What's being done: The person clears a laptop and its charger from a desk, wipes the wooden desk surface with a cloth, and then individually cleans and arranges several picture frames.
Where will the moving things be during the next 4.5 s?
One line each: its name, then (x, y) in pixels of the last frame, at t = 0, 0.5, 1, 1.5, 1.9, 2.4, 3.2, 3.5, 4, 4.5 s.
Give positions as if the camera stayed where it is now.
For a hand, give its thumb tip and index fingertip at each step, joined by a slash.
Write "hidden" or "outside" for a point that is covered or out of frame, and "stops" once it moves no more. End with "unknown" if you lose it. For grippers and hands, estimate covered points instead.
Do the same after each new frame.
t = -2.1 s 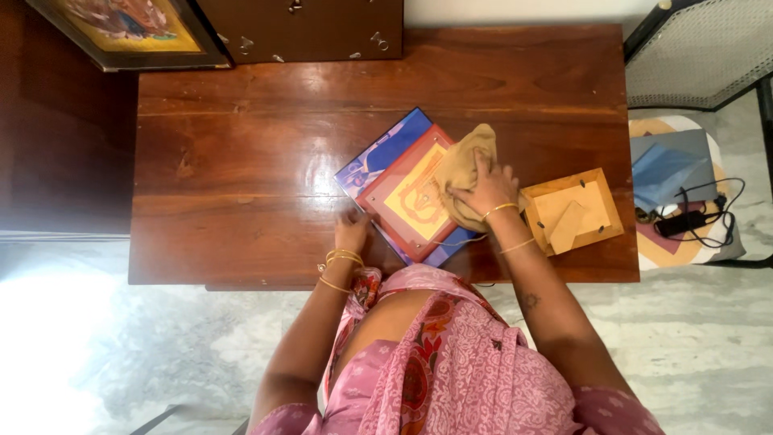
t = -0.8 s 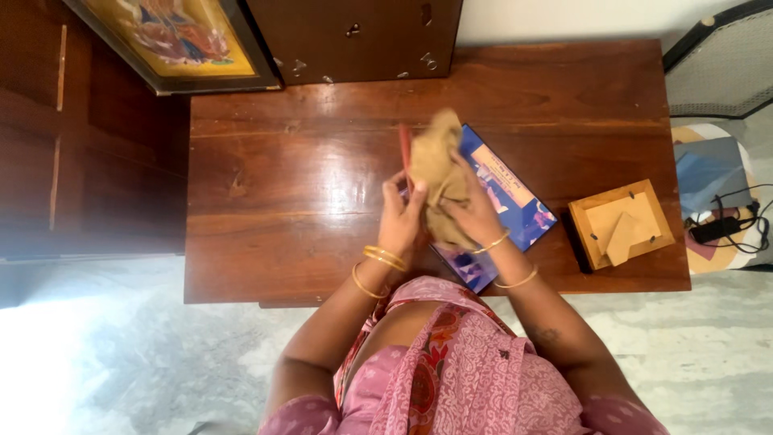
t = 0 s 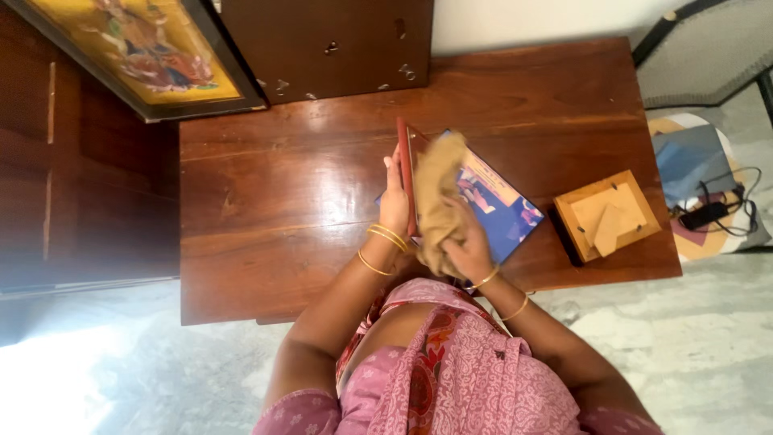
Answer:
tan cleaning cloth: (440, 199) (459, 160) (435, 191) (524, 184) (564, 150) (399, 165) (378, 160) (441, 128) (484, 250) (484, 250)
red plaque with gold picture: (412, 176) (429, 187) (412, 171) (477, 166) (473, 182) (407, 150) (339, 133) (338, 133) (450, 169) (460, 176)
left hand: (386, 158)/(409, 140) (416, 168)/(405, 146) (416, 166)/(408, 148) (447, 157)/(421, 127) (417, 184)/(427, 179) (356, 176)/(372, 175) (298, 156)/(317, 143) (291, 165)/(311, 152) (398, 177)/(403, 194) (410, 182)/(419, 185)
right hand: (446, 233)/(446, 197) (458, 177)/(462, 148) (435, 251)/(447, 198) (517, 192)/(539, 161) (548, 170)/(588, 139) (388, 213)/(363, 185) (376, 203)/(349, 174) (440, 176)/(435, 134) (477, 131)/(484, 94) (489, 114)/(488, 100)

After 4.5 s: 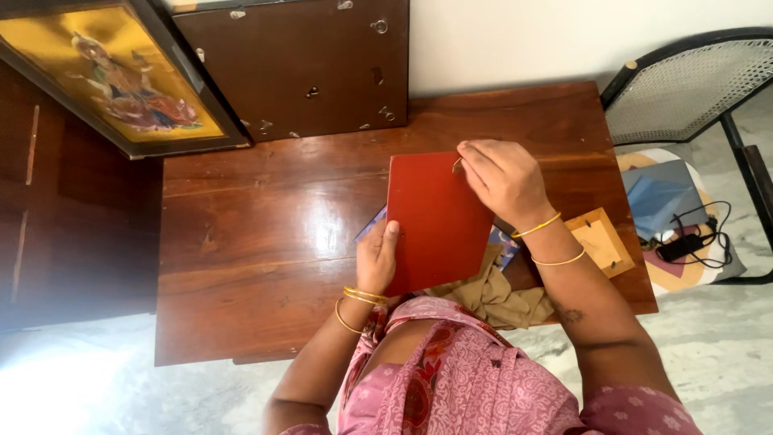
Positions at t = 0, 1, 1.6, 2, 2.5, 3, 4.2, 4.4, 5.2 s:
tan cleaning cloth: (489, 297) (489, 297) (489, 297) (489, 297) (489, 297) (473, 263) (488, 266) (429, 246) (398, 268)
red plaque with gold picture: (438, 221) (481, 48) (449, 33) (445, 50) (450, 122) stops
blue photo plaque with dark wood back: (498, 242) (498, 242) (498, 242) (498, 242) (498, 242) (498, 242) (388, 308) (382, 315) (377, 307)
left hand: (392, 222)/(402, 223) (426, 71)/(417, 68) (398, 112)/(395, 97) (364, 200)/(361, 188) (338, 423)/(356, 429) (352, 288)/(359, 276) (358, 264)/(342, 235) (365, 266)/(352, 238) (369, 257)/(360, 226)
right hand: (464, 161)/(463, 148) (514, 97)/(514, 85) (485, 77)/(483, 66) (477, 87)/(481, 79) (454, 192)/(455, 178) (466, 257)/(464, 244) (498, 266)/(506, 238) (441, 256)/(448, 221) (401, 287)/(393, 259)

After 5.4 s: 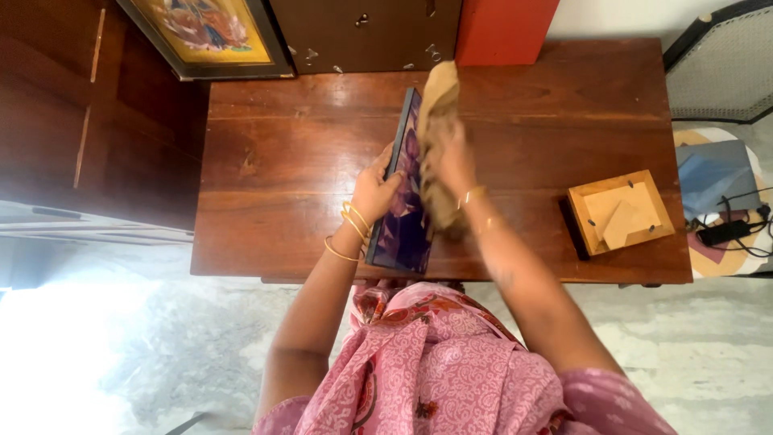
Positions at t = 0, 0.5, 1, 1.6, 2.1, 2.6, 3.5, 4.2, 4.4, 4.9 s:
tan cleaning cloth: (437, 139) (431, 214) (504, 214) stops
blue photo plaque with dark wood back: (407, 184) (403, 179) (412, 173) (488, 128) (518, 115) (439, 33) outside outside stops
left hand: (402, 173)/(397, 140) (394, 157)/(400, 136) (393, 169)/(388, 135) (416, 114)/(420, 104) (408, 148)/(404, 130) (355, 103)/(349, 90) (486, 6)/outside (490, 15)/outside (497, 37)/(463, 6) (492, 70)/(460, 37)
right hand: (434, 151)/(432, 122) (423, 249)/(409, 222) (454, 247)/(447, 207) (526, 202)/(535, 191) (571, 152)/(577, 129) (514, 87)/(521, 85) (638, 18)/(664, 16) (594, 3)/outside (575, 25)/(615, 0) (573, 24)/(610, 12)

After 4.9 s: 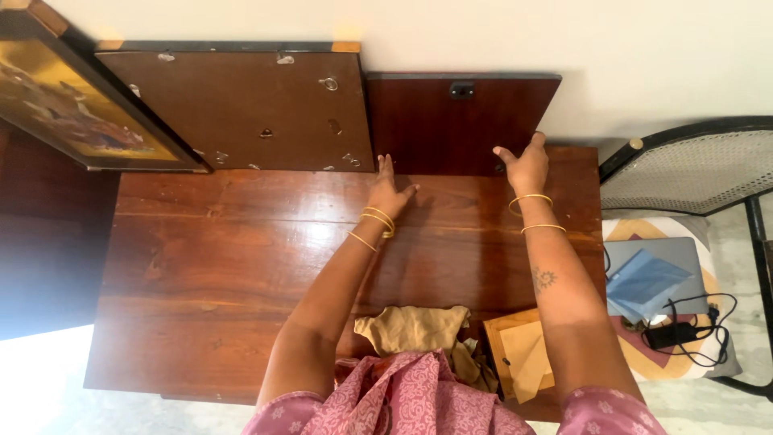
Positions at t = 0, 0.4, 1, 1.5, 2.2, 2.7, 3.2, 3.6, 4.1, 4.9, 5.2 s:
tan cleaning cloth: (423, 335) (423, 335) (447, 360) (450, 350) (612, 428) (584, 420) outside (515, 379) (377, 421) (403, 399) (380, 353)
blue photo plaque with dark wood back: (455, 124) (441, 230) stops
small orange wooden photo frame: (525, 353) (525, 353) (525, 353) (525, 353) (523, 330) (532, 314) (474, 346) (401, 398) (331, 375) (320, 387) (324, 402)
left hand: (417, 188)/(384, 152) (412, 205)/(378, 168) (332, 317)/(309, 284) (347, 339)/(338, 308) (532, 357)/(543, 325) (521, 330)/(526, 303) (431, 364)/(435, 353) (360, 405)/(373, 404) (294, 397)/(312, 395) (284, 401)/(303, 389) (284, 417)/(304, 400)
right hand: (495, 149)/(533, 137) (503, 172)/(548, 149) (399, 395)/(420, 338) (444, 368)/(467, 345) outside/(659, 407) (633, 426)/(613, 394) outside/(669, 421) (509, 431)/(536, 416) outside (399, 431)/(374, 414) (392, 387)/(336, 375)

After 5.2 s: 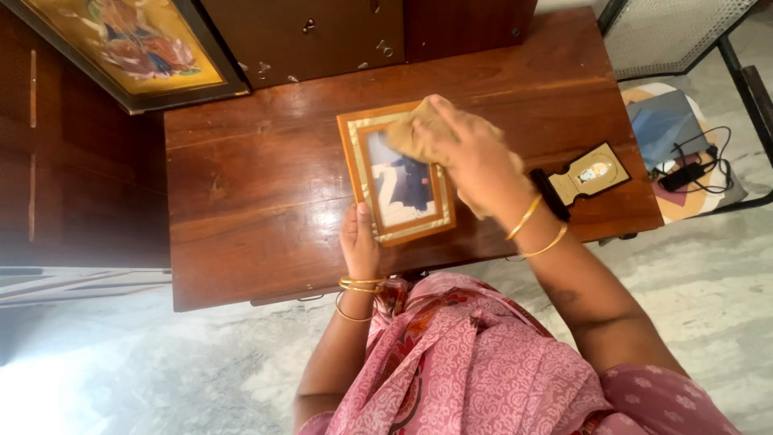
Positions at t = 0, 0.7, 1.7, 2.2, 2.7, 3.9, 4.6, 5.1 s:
tan cleaning cloth: (435, 143) (482, 141) (500, 245) (510, 240) (502, 243) (501, 243) (503, 243) (469, 257)
small orange wooden photo frame: (399, 173) (420, 174) (445, 194) (445, 208) (437, 213) (437, 212) (444, 205) (458, 182)
left hand: (361, 207)/(374, 199) (396, 206)/(394, 209) (403, 228)/(399, 202) (391, 189)/(382, 168) (385, 185)/(383, 178) (391, 194)/(385, 174) (401, 201)/(387, 170) (416, 223)/(403, 176)
right hand: (455, 145)/(413, 117) (464, 135)/(474, 117) (478, 176)/(475, 163) (473, 197)/(471, 168) (467, 204)/(462, 179) (465, 200)/(464, 176) (474, 184)/(470, 171) (491, 158)/(485, 150)

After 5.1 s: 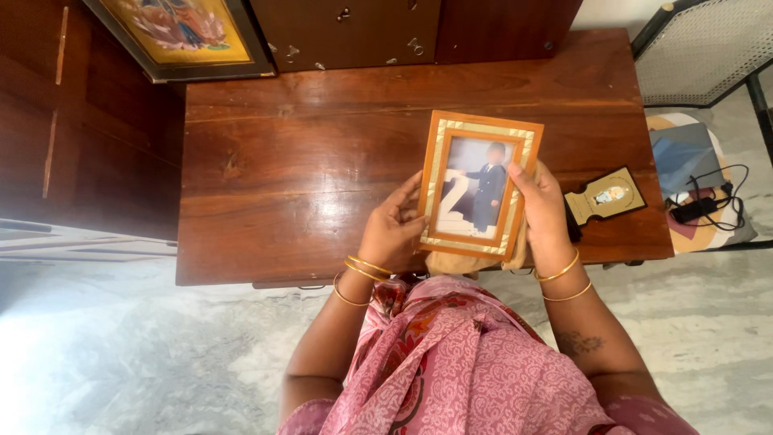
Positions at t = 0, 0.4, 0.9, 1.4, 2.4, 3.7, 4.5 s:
tan cleaning cloth: (477, 261) (479, 261) (498, 238) (490, 238) hidden (474, 160) (528, 202)
small orange wooden photo frame: (477, 185) (473, 184) (478, 158) (467, 159) (462, 175) (406, 192) (414, 198)
left hand: (428, 221)/(420, 172) (420, 218)/(412, 172) (457, 234)/(461, 199) (452, 229)/(467, 211) (485, 254)/(452, 170) (356, 186)/(378, 172) (369, 193)/(390, 178)
right hand: (512, 164)/(506, 156) (509, 163)/(503, 153) (512, 146)/(508, 134) (502, 152)/(503, 136) (478, 170)/(482, 163) (475, 175)/(459, 150) (442, 180)/(444, 156)

